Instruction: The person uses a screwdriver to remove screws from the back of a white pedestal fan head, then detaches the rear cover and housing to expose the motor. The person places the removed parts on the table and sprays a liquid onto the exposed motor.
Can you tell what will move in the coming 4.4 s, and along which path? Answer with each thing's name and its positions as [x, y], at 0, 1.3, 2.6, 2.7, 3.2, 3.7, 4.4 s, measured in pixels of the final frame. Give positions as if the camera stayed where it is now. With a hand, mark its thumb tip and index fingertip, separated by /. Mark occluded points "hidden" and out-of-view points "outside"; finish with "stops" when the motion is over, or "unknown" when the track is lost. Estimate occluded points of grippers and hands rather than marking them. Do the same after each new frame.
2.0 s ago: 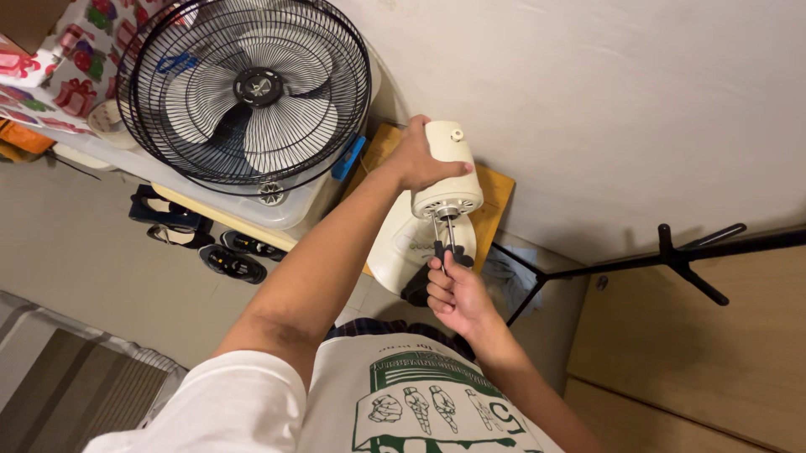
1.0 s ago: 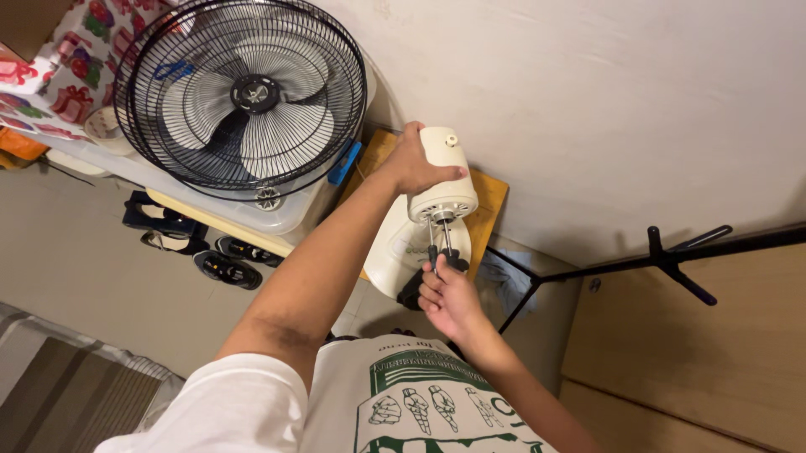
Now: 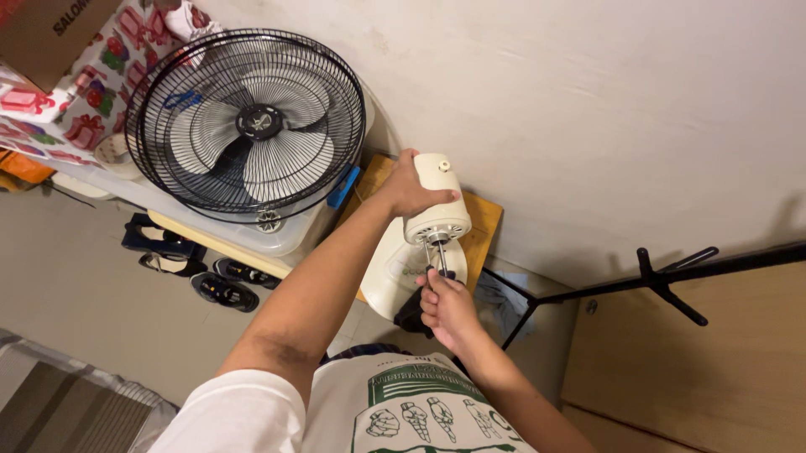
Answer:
left hand: [453, 198]/[411, 152] [452, 198]/[410, 151] [451, 198]/[412, 154] [452, 197]/[413, 155] [453, 195]/[412, 152] [397, 174]/[386, 163] [429, 249]/[423, 265]

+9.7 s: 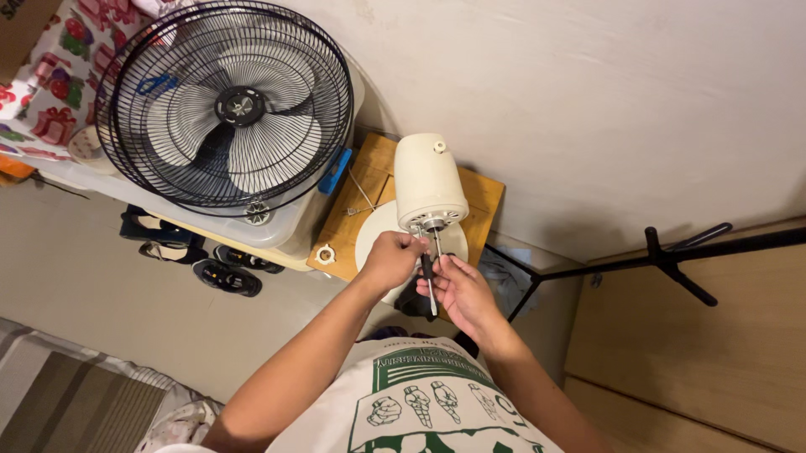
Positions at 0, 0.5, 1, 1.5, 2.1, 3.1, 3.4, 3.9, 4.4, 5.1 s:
left hand: [428, 239]/[426, 256] [429, 240]/[421, 258] [423, 238]/[424, 255] [425, 237]/[423, 255] [422, 237]/[423, 255] [424, 243]/[430, 258] [427, 244]/[421, 257] [427, 244]/[424, 256] [422, 243]/[421, 256] [438, 177]/[415, 168]
right hand: [447, 257]/[437, 268] [447, 256]/[438, 269] [445, 256]/[434, 269] [445, 255]/[434, 267] [444, 255]/[434, 268] [432, 275]/[418, 278] [430, 272]/[424, 272] [428, 273]/[419, 274] [427, 278]/[416, 277] [426, 275]/[412, 275]

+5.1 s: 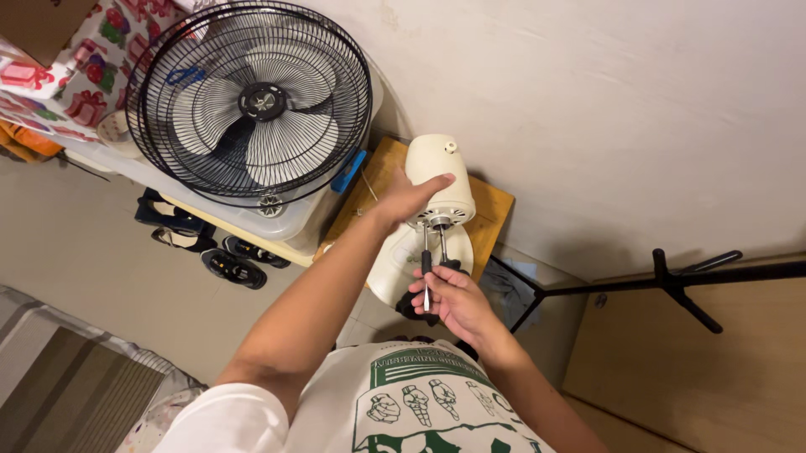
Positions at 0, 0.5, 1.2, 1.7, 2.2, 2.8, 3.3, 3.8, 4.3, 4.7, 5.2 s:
left hand: [448, 180]/[426, 171] [448, 183]/[423, 167] [450, 187]/[421, 172] [449, 188]/[420, 173] [452, 188]/[428, 177] [434, 254]/[429, 262] [430, 249]/[432, 260] [411, 175]/[390, 162] [447, 178]/[419, 151] stops
right hand: [431, 276]/[417, 275] [429, 281]/[424, 282] [441, 268]/[420, 273] [442, 272]/[421, 270] [427, 278]/[429, 275] [430, 275]/[437, 267] [438, 283]/[422, 285] [440, 281]/[425, 284] [436, 284]/[420, 281] [435, 284]/[420, 280] [435, 276]/[426, 275]

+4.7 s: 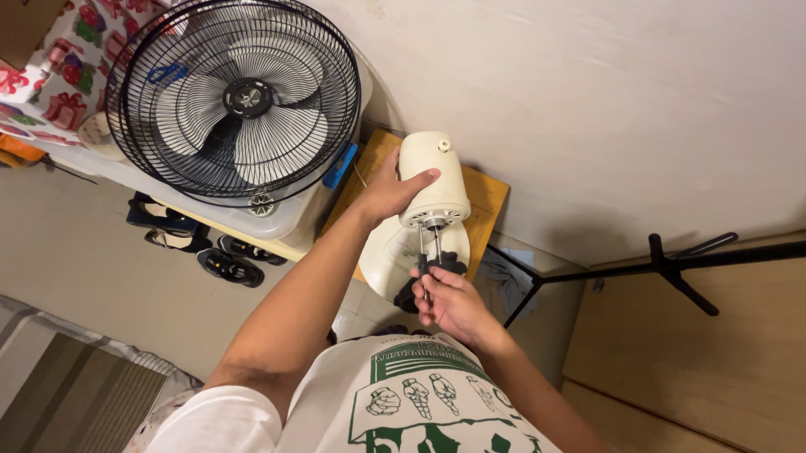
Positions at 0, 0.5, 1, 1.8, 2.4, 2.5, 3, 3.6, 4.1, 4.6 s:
left hand: [435, 173]/[413, 147] [436, 173]/[412, 146] [436, 175]/[414, 149] [437, 172]/[419, 152] [429, 240]/[425, 247] [429, 239]/[427, 247] [425, 236]/[426, 250] [426, 238]/[422, 251] [403, 169]/[367, 150] [428, 176]/[392, 162]
right hand: [428, 278]/[413, 275] [428, 271]/[420, 270] [426, 271]/[420, 269] [425, 265]/[424, 259] [426, 263]/[432, 248] [427, 263]/[433, 249] [431, 280]/[415, 281] stops

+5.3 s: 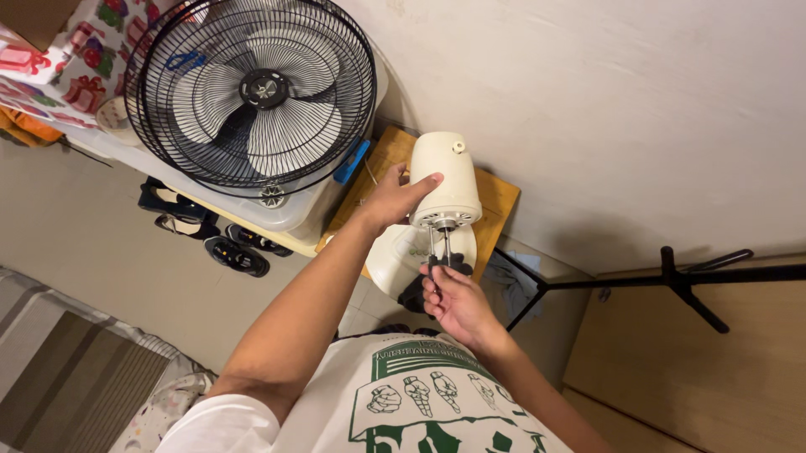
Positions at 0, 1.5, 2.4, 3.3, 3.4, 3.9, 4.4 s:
black-handled screwdriver: [433, 266] [435, 265] [436, 268] [434, 268] [434, 269] [458, 283] [473, 262]
left hand: [439, 177]/[404, 167] [434, 174]/[386, 189] [436, 175]/[387, 187] [434, 226]/[431, 238] [434, 222]/[433, 235] stops
right hand: [438, 268]/[423, 269] [439, 269]/[429, 263] [446, 268]/[427, 262] [442, 276]/[439, 268] [443, 278]/[439, 270] [463, 283]/[454, 276] [450, 254]/[449, 257]

